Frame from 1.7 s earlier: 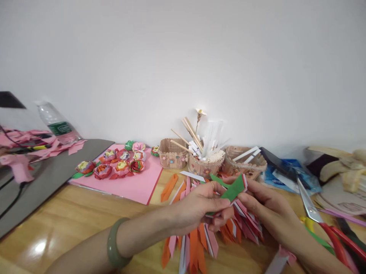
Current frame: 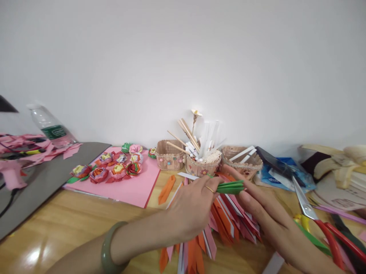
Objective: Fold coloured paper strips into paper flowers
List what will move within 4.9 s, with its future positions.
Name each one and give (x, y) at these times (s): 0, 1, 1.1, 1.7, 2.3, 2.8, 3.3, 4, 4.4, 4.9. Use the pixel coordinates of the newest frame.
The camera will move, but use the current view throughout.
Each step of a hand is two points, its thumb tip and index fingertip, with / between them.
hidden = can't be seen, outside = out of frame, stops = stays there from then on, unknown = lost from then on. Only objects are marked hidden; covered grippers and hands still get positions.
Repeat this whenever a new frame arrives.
green-topped bundle of folded paper strips: (228, 187) (227, 187) (226, 187) (223, 194) (225, 192) (226, 192) (217, 178) (222, 184) (229, 192) (230, 191)
left hand: (217, 193)/(224, 186) (218, 192)/(221, 190) (217, 190)/(218, 194) (233, 216)/(226, 178) (224, 201)/(221, 205) (228, 197)/(232, 203) (215, 184)/(221, 186) (216, 189)/(216, 191) (221, 196)/(223, 198) (222, 197)/(224, 201)
right hand: (236, 192)/(222, 167) (237, 183)/(238, 187) (237, 183)/(239, 185) (242, 182)/(232, 183) (237, 183)/(230, 185) (234, 183)/(228, 185) (232, 186)/(227, 184) (225, 195)/(231, 224) (221, 203)/(232, 232) (220, 196)/(232, 231)

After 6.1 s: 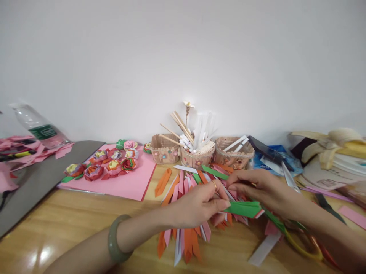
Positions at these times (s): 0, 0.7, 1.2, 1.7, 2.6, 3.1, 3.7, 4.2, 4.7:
green-topped bundle of folded paper strips: (240, 209) (231, 164) (233, 159) (237, 165) (237, 162) (231, 157) (252, 194) (230, 175) (231, 160)
left hand: (235, 201)/(223, 205) (221, 165)/(221, 170) (221, 162)/(223, 166) (223, 174)/(226, 168) (226, 168)/(229, 170) (222, 157)/(220, 163) (246, 183)/(233, 184) (225, 175)/(226, 178) (220, 162)/(221, 167)
right hand: (228, 185)/(231, 197) (237, 176)/(230, 179) (239, 175)/(231, 176) (236, 177)/(227, 182) (239, 170)/(232, 171) (236, 175)/(227, 175) (241, 182)/(239, 195) (237, 175)/(235, 184) (235, 173)/(228, 176)

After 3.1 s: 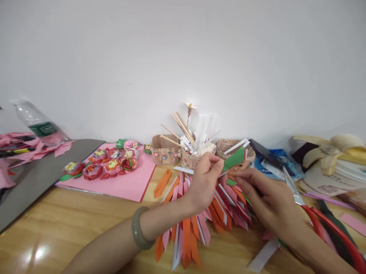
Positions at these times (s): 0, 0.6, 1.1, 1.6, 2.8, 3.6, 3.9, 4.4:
green-topped bundle of folded paper strips: (232, 161) (254, 199) (231, 178) (233, 163) (241, 164) (242, 167) (241, 167) (236, 177)
left hand: (223, 160)/(221, 166) (248, 187)/(234, 188) (226, 178)/(227, 182) (221, 165)/(222, 170) (231, 168)/(232, 163) (236, 178)/(250, 166) (240, 172)/(246, 178) (243, 173)/(239, 178)
right hand: (237, 179)/(228, 178) (242, 186)/(240, 200) (239, 179)/(236, 187) (236, 177)/(229, 179) (241, 175)/(240, 180) (246, 179)/(245, 186) (243, 181)/(244, 192) (246, 182)/(247, 195)

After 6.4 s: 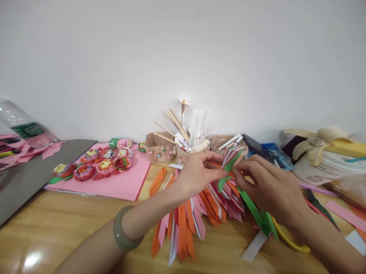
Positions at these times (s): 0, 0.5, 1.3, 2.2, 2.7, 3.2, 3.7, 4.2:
left hand: (230, 173)/(231, 164) (214, 152)/(221, 159) (223, 169)/(231, 171) (225, 164)/(225, 156) (215, 158)/(224, 161) (220, 171)/(223, 169) (227, 168)/(224, 170) (229, 158)/(224, 159)
right hand: (238, 170)/(235, 172) (240, 169)/(240, 177) (234, 168)/(233, 176) (234, 172)/(233, 176) (233, 170)/(232, 175) (230, 169)/(228, 174) (234, 170)/(229, 172) (236, 169)/(229, 171)

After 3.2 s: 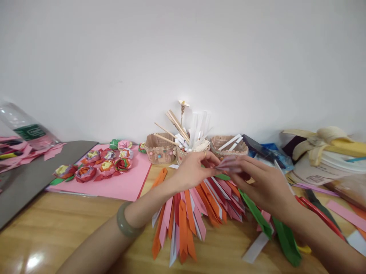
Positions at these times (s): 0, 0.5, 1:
left hand: (220, 172)/(223, 170) (227, 169)/(224, 170) (228, 159)/(223, 160)

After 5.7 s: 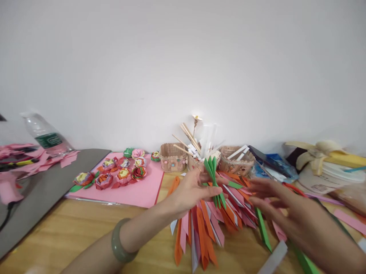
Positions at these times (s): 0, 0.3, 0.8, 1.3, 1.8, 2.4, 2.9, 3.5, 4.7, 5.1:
green-topped bundle of folded paper strips: (214, 183) (210, 177) (210, 175) (204, 170) (204, 170) (204, 171) (206, 171) (210, 182) (209, 175) (209, 178)
left hand: (231, 191)/(221, 177) (224, 183)/(217, 176) (217, 176)/(212, 171) (213, 171)/(208, 167) (213, 173)/(209, 167) (212, 173)/(208, 165) (214, 175)/(209, 163) (215, 184)/(212, 163) (210, 173)/(199, 164) (210, 177)/(210, 165)

